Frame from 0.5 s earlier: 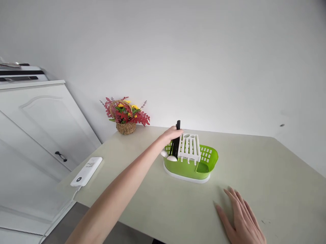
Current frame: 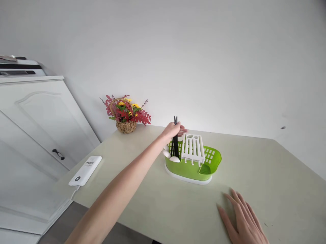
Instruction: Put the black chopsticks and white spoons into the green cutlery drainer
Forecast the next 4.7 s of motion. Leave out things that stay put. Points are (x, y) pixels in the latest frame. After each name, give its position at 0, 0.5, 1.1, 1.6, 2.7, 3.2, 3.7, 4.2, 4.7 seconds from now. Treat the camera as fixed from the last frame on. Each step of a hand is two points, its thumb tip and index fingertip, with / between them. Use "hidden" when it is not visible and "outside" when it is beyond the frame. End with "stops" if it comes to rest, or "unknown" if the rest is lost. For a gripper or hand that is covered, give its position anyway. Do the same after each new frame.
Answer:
bunch of black chopsticks: (175, 138) (145, 121) (123, 167) (128, 166) (124, 167) stops
bunch of white spoons: (170, 156) (170, 156) (170, 156) (170, 156) (170, 156) (173, 157) (176, 154) (172, 140) (140, 155)
left hand: (181, 122)/(185, 128) (131, 101)/(132, 101) (137, 143)/(137, 146) (136, 151)/(137, 150) (159, 146)/(159, 136) (182, 160)/(177, 158) (183, 159)/(178, 156) (168, 119)/(165, 130) (153, 138)/(144, 146)
right hand: (224, 209)/(226, 195) (223, 210)/(228, 195) (224, 212)/(229, 195) (225, 213)/(228, 194) (223, 211)/(224, 191) stops

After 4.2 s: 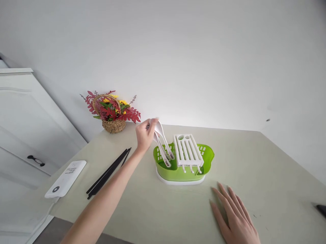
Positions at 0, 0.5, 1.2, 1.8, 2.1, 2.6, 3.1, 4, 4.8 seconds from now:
green cutlery drainer: (183, 161) (183, 161) (183, 161) (183, 161) (183, 161) (174, 147) (142, 136) (138, 137) (138, 137)
bunch of white spoons: (161, 142) (126, 160) (128, 176) stops
left hand: (157, 119)/(154, 130) (142, 139)/(133, 148) (144, 156)/(134, 162) (145, 153)/(142, 153) (185, 159)/(182, 147) (174, 143)/(178, 133) (139, 128)/(140, 120) (168, 212)/(169, 224) (171, 217)/(170, 231)

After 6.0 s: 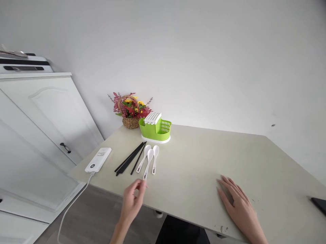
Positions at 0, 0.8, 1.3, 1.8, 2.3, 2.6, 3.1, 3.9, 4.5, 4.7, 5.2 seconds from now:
bunch of black chopsticks: (131, 158) (131, 158) (136, 154) (128, 151) (166, 147) (177, 149) (189, 155) (180, 165) (181, 175) stops
bunch of white spoons: (149, 160) (149, 160) (149, 160) (149, 160) (149, 160) (149, 160) (149, 160) (149, 160) (149, 160) (149, 160) (152, 154)
left hand: (146, 183)/(147, 190) (129, 167)/(123, 158) (129, 163)/(130, 159) (126, 159)/(126, 159) (173, 156)/(166, 166) (184, 156)/(177, 169) (194, 164)/(186, 169) (173, 177)/(177, 172) (175, 168)/(169, 161) (162, 167)/(154, 155) (157, 161)/(149, 151)

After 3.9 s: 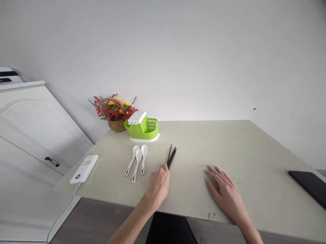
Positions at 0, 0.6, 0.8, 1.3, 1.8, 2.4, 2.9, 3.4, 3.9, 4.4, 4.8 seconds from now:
bunch of black chopsticks: (168, 163) (169, 172) stops
bunch of white spoons: (137, 161) (137, 161) (137, 161) (140, 156) (140, 156) (142, 156) (143, 155) (186, 161) (196, 162) (196, 163) (198, 167)
left hand: (161, 176)/(165, 171) (162, 167)/(157, 161) (150, 168)/(141, 157) (145, 162)/(136, 154) (141, 161)/(135, 158) (142, 161)/(140, 161) (143, 163)/(142, 162) (181, 168)/(182, 167) (193, 168)/(192, 167) (191, 171)/(192, 165) (192, 177)/(191, 166)

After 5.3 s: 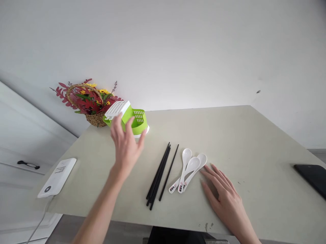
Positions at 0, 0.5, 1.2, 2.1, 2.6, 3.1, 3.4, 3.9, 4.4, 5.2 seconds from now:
green cutlery drainer: (127, 120) (135, 121) (182, 121) (182, 124) stops
left hand: (145, 130)/(136, 118) (136, 115)/(132, 110) (204, 127)/(197, 111) (159, 155)/(154, 162) (162, 162)/(156, 164) (161, 161)/(157, 163) (160, 161)/(157, 164) (160, 160)/(158, 163) (161, 160)/(158, 162) (159, 163)/(157, 162)
right hand: (204, 185)/(201, 170) (204, 185)/(200, 169) (204, 184)/(200, 170) (209, 183)/(205, 175) stops

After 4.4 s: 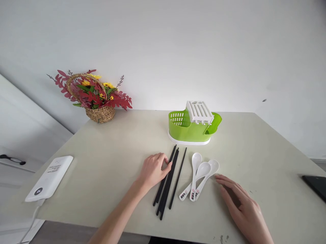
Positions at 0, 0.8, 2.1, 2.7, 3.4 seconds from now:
pair of black chopsticks: (164, 178) (162, 179) (137, 157) (160, 135) (162, 145)
left hand: (169, 162)/(166, 165) (167, 165)/(166, 165) (140, 161)/(146, 161) (162, 139)/(160, 137) (166, 148)/(163, 145)

